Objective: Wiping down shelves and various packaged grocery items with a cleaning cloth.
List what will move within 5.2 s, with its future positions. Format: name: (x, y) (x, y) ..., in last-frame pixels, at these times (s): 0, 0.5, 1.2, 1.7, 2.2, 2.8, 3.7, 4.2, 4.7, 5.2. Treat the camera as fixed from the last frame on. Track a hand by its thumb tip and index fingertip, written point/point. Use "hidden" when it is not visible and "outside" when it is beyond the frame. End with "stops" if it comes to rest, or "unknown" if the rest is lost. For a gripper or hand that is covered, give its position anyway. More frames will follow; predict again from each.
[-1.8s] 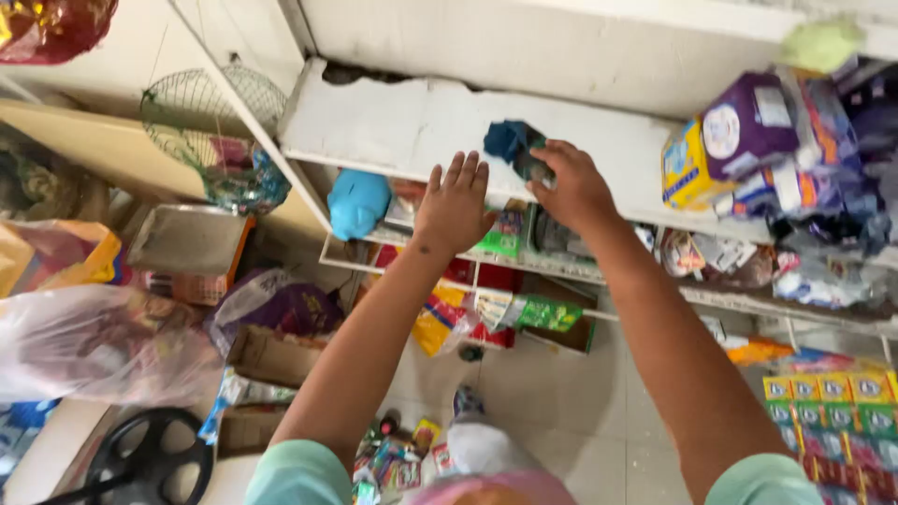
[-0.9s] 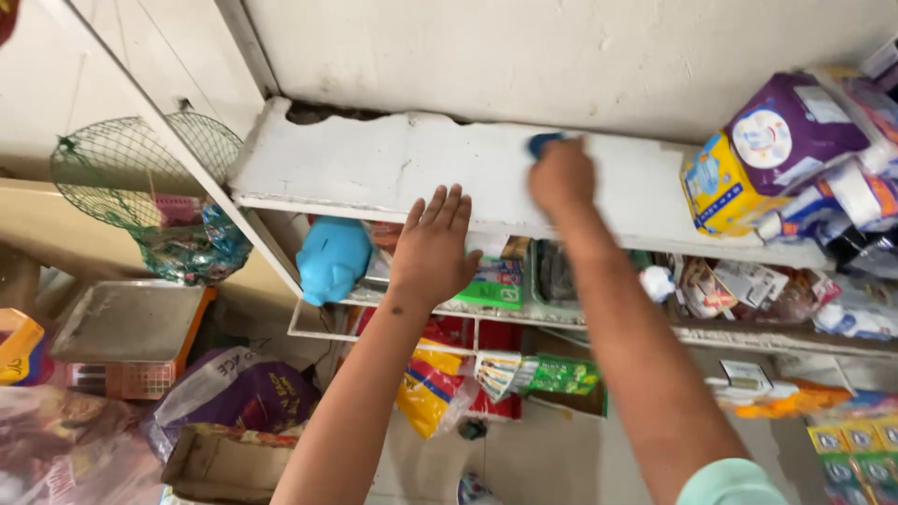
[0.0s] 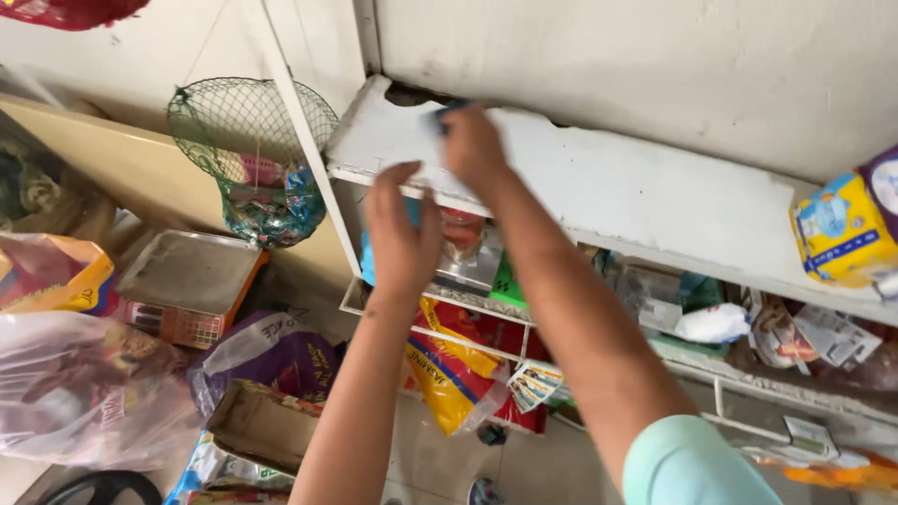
blue, black and teal cleaning cloth: (449, 116) (533, 152) (371, 108) (530, 141) (527, 347) outside outside outside outside outside
left hand: (425, 193)/(413, 167) (443, 197)/(433, 180) (370, 188)/(358, 156) (443, 186)/(430, 155) (514, 328)/(503, 303) outside outside outside outside outside
right hand: (447, 132)/(448, 119) (532, 159)/(561, 150) (380, 116)/(385, 88) (534, 157)/(541, 126) (538, 343)/(529, 306) outside outside outside outside outside

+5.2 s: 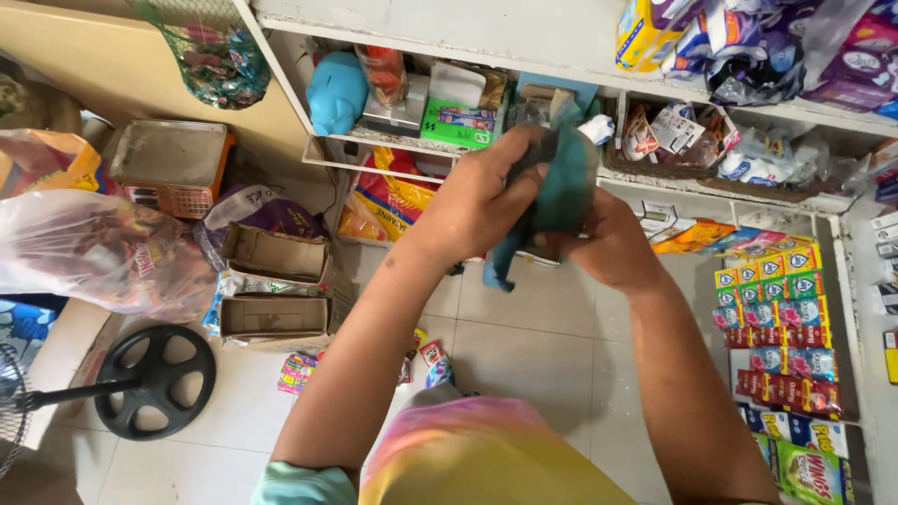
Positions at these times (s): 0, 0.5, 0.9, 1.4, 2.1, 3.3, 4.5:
blue, black and teal cleaning cloth: (547, 189) (533, 236) (516, 243) (485, 237) (480, 263) (381, 324) (336, 306)
left hand: (537, 174)/(536, 137) (477, 253)/(480, 246) (478, 240)/(475, 235) (467, 252)/(447, 222) (429, 250)/(438, 249) (366, 336)/(317, 265) (297, 307)/(288, 274)
right hand: (543, 246)/(543, 209) (533, 228)/(536, 199) (545, 242)/(543, 204) (550, 251)/(543, 215) (540, 259)/(549, 237) (408, 292)/(395, 282) (387, 290)/(342, 269)

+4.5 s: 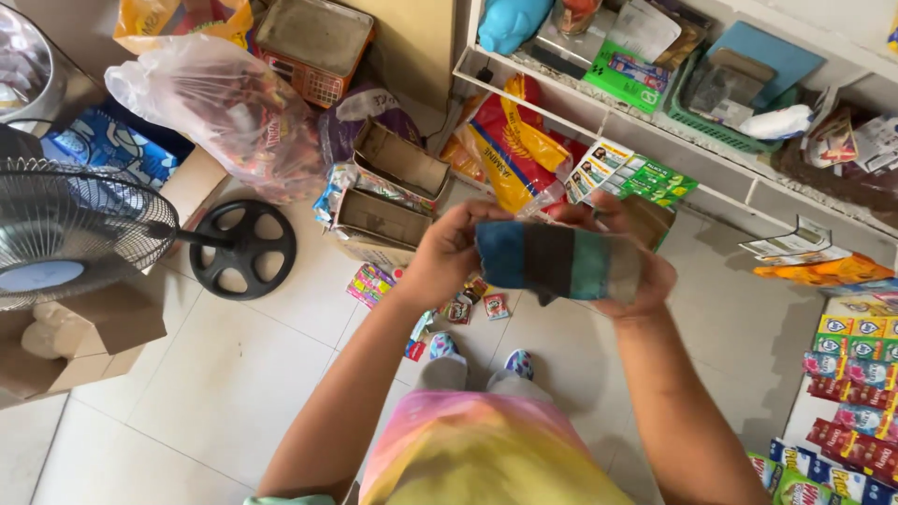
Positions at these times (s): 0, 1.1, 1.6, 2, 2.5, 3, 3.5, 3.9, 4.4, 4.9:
blue, black and teal cleaning cloth: (556, 261) (464, 242) (457, 234) (474, 223) (486, 247) (498, 257) (512, 249) (575, 238) (626, 238) (642, 332)
long open cardboard box with red and yellow sides: (383, 220) (383, 220) (377, 212) (356, 187) (475, 254) (491, 276) (514, 245) (542, 246) (541, 256) (517, 372)
left hand: (493, 251)/(501, 216) (404, 247)/(411, 240) (372, 232)/(373, 233) (362, 223)/(366, 215) (471, 265)/(477, 247) (485, 292)/(495, 265) (490, 257)/(508, 230) (563, 255)/(564, 248) (533, 257)/(534, 213) (514, 382)/(529, 334)
right hand: (638, 259)/(590, 227) (477, 233)/(473, 226) (464, 226)/(463, 215) (481, 217)/(475, 209) (477, 276)/(480, 251) (498, 266)/(497, 248) (498, 264)/(513, 239) (560, 241)/(582, 220) (617, 255)/(625, 214) (597, 365)/(639, 306)

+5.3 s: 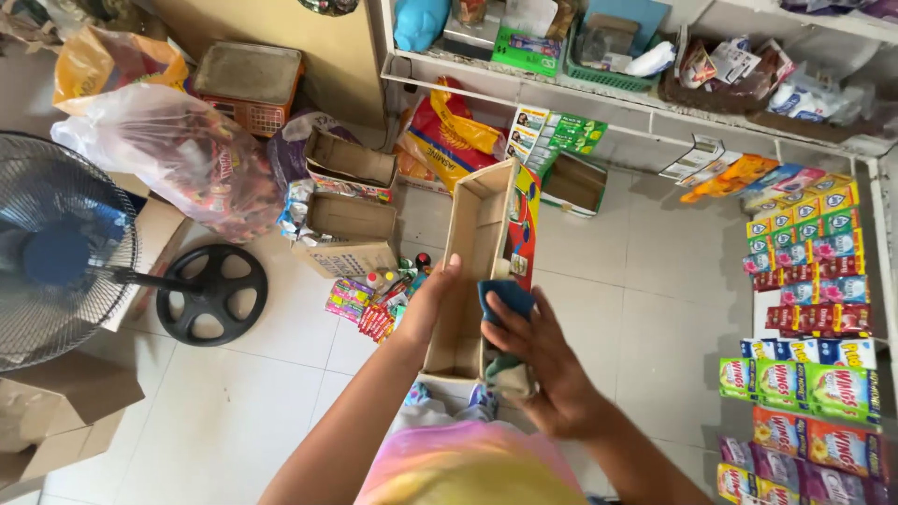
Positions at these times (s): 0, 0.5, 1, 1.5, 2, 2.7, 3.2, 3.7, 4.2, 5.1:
blue, black and teal cleaning cloth: (505, 323) (570, 368) (604, 310) (595, 306) (540, 391) (557, 363) (522, 405) (548, 398) (595, 242) (555, 307)
long open cardboard box with red and yellow sides: (484, 269) (525, 285) (542, 308) (511, 362) (492, 380) (491, 376) (478, 315) (488, 299) (537, 299) (521, 253)
left hand: (455, 259)/(474, 255) (495, 272)/(513, 268) (515, 293)/(535, 283) (494, 339)/(511, 324) (470, 358)/(479, 340) (466, 360)/(485, 328) (454, 308)/(446, 263) (447, 297)/(492, 304) (513, 298)/(533, 288) (489, 254)/(510, 238)
right hand: (506, 372)/(489, 319) (580, 414)/(593, 333) (589, 358)/(598, 291) (570, 351)/(583, 295) (514, 445)/(520, 379) (533, 409)/(543, 344) (509, 423)/(529, 372) (534, 407)/(546, 366) (577, 290)/(582, 247) (556, 344)/(532, 318)

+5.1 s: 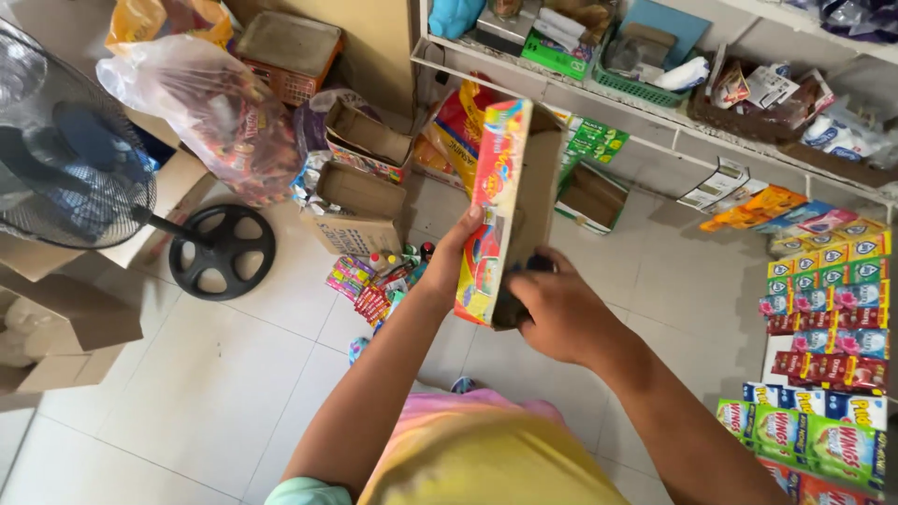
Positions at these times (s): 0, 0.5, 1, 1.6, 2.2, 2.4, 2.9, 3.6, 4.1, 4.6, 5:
blue, black and teal cleaning cloth: (533, 269) (577, 198) (598, 188) (666, 235) (620, 342) (590, 365) (558, 405) (552, 428) (603, 449) (643, 476) (596, 452)
long open cardboard box with red and yellow sides: (508, 213) (524, 243) (535, 257) (586, 299) (609, 274) (593, 277) (571, 318) (570, 328) (574, 411) (611, 440) (611, 352)
left hand: (476, 208)/(500, 200) (504, 231)/(525, 225) (520, 245)/(538, 228) (570, 283)/(590, 282) (593, 272)/(613, 240) (576, 269)/(595, 244) (554, 315)/(574, 279) (551, 324)/(574, 279) (558, 409)/(579, 354) (589, 440)/(617, 383) (596, 351)/(616, 302)
right hand: (529, 306)/(509, 277) (580, 198)/(571, 175) (552, 235)/(576, 193) (664, 230)/(677, 227) (654, 295)/(625, 280) (612, 327)/(589, 310) (543, 390)/(542, 375) (519, 423)/(531, 395) (639, 411)/(625, 374) (666, 429)/(656, 399) (572, 442)/(570, 414)

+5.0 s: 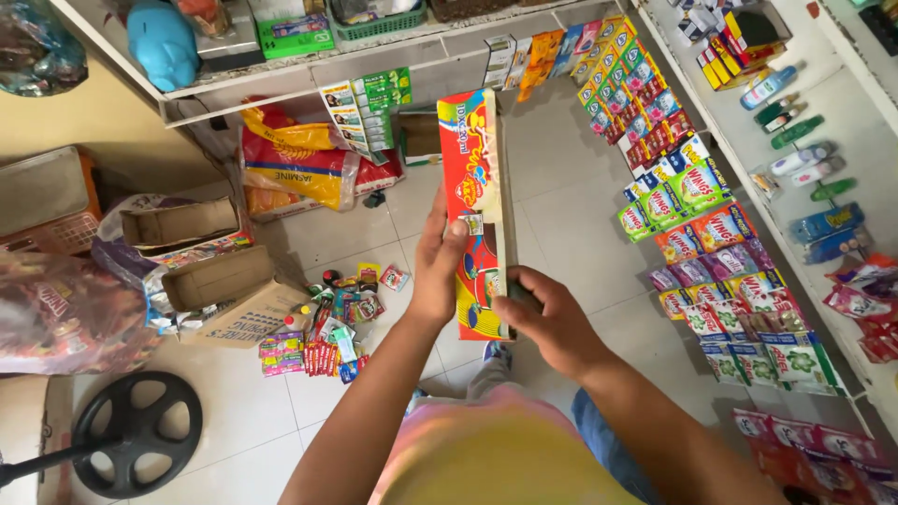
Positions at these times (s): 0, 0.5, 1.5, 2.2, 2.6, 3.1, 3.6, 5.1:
blue, black and teal cleaning cloth: (522, 296) (541, 283) (523, 314) (521, 309) (522, 332) (523, 326) (525, 321) (471, 157)
long open cardboard box with red and yellow sides: (476, 217) (506, 254) (483, 228) (471, 241) (477, 258) (516, 290) (478, 237) (483, 269)
left hand: (460, 223)/(454, 180) (494, 266)/(479, 212) (430, 244)/(504, 255) (423, 248)/(509, 260) (416, 262)/(476, 247) (465, 282)/(517, 287) (432, 243)/(486, 247) (435, 256)/(497, 255)
right hand: (500, 303)/(489, 287) (542, 234)/(518, 220) (492, 320)/(484, 290) (534, 268)/(486, 261) (513, 339)/(483, 306) (570, 225)/(525, 227) (521, 268)/(489, 270) (478, 194)/(481, 170)

